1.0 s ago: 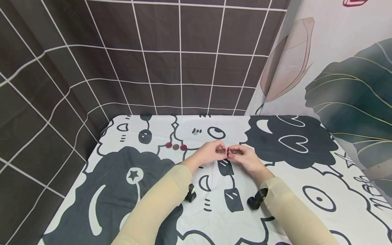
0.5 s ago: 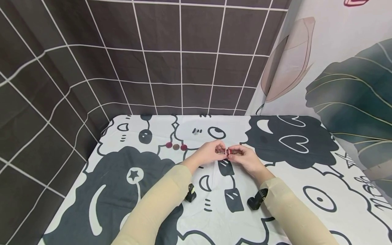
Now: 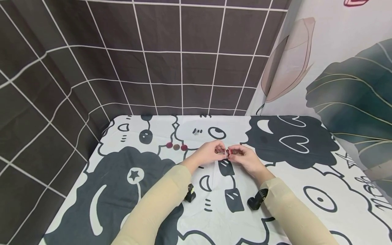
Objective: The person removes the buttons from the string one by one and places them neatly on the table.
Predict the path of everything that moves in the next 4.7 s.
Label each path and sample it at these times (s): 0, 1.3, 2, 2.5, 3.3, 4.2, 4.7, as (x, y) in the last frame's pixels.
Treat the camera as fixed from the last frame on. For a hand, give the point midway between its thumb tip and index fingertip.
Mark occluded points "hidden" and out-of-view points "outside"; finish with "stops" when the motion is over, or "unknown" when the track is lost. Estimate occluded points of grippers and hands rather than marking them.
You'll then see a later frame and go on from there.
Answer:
pinkish-brown button: (224, 151) (222, 151) (218, 150) (214, 150) (210, 149) (203, 146) (198, 144)
left hand: (228, 154) (226, 153) (222, 153) (218, 152) (213, 151) (207, 147) (202, 146)

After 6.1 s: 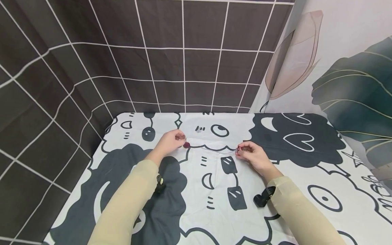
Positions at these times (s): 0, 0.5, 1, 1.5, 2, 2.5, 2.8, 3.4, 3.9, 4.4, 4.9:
pinkish-brown button: (183, 138) (177, 140) (175, 141) hidden hidden hidden hidden hidden hidden hidden hidden
left hand: (187, 139) (181, 140) (178, 143) (174, 145) (173, 147) (171, 148) (171, 148) (172, 146) (179, 143) (186, 141) (192, 140)

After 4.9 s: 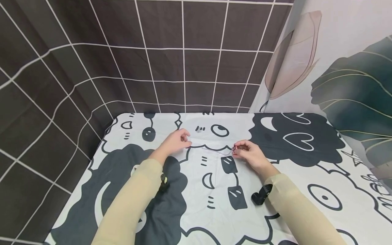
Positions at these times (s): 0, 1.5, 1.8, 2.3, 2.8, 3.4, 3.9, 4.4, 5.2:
left hand: (193, 140) (204, 142) (206, 143) (211, 145) (214, 145) (220, 148) (226, 149) (231, 151) (234, 152)

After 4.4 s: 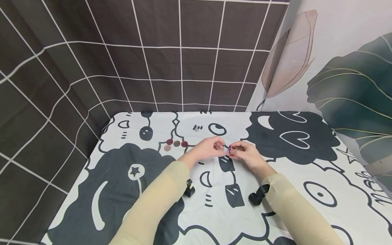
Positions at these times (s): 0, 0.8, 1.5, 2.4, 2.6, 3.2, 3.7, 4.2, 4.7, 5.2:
dark red button: hidden (227, 148) (226, 148) (226, 149) (225, 149) (223, 149) (220, 149) (215, 146) (213, 144) (209, 143)
left hand: (228, 150) (231, 150) (230, 151) (229, 151) (229, 151) (227, 151) (224, 150) (219, 149) (216, 147) (212, 146)

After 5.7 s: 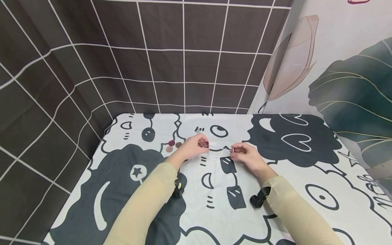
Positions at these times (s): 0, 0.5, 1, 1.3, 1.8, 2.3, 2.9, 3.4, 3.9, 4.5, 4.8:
dark red button: (208, 145) (205, 145) (203, 143) (202, 143) (199, 142) (192, 141) (183, 141) (179, 145) (178, 149) stops
left hand: (211, 147) (209, 146) (207, 145) (206, 145) (203, 144) (196, 143) (186, 142) (182, 146) (180, 152) stops

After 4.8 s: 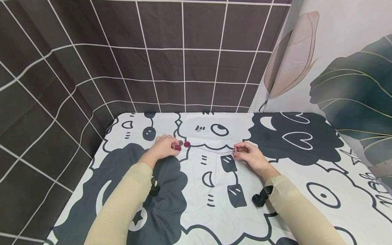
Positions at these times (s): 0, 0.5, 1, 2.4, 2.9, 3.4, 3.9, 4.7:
left hand: (180, 150) (184, 146) (189, 144) (206, 145) (214, 145) (222, 147) (229, 149) (232, 150)

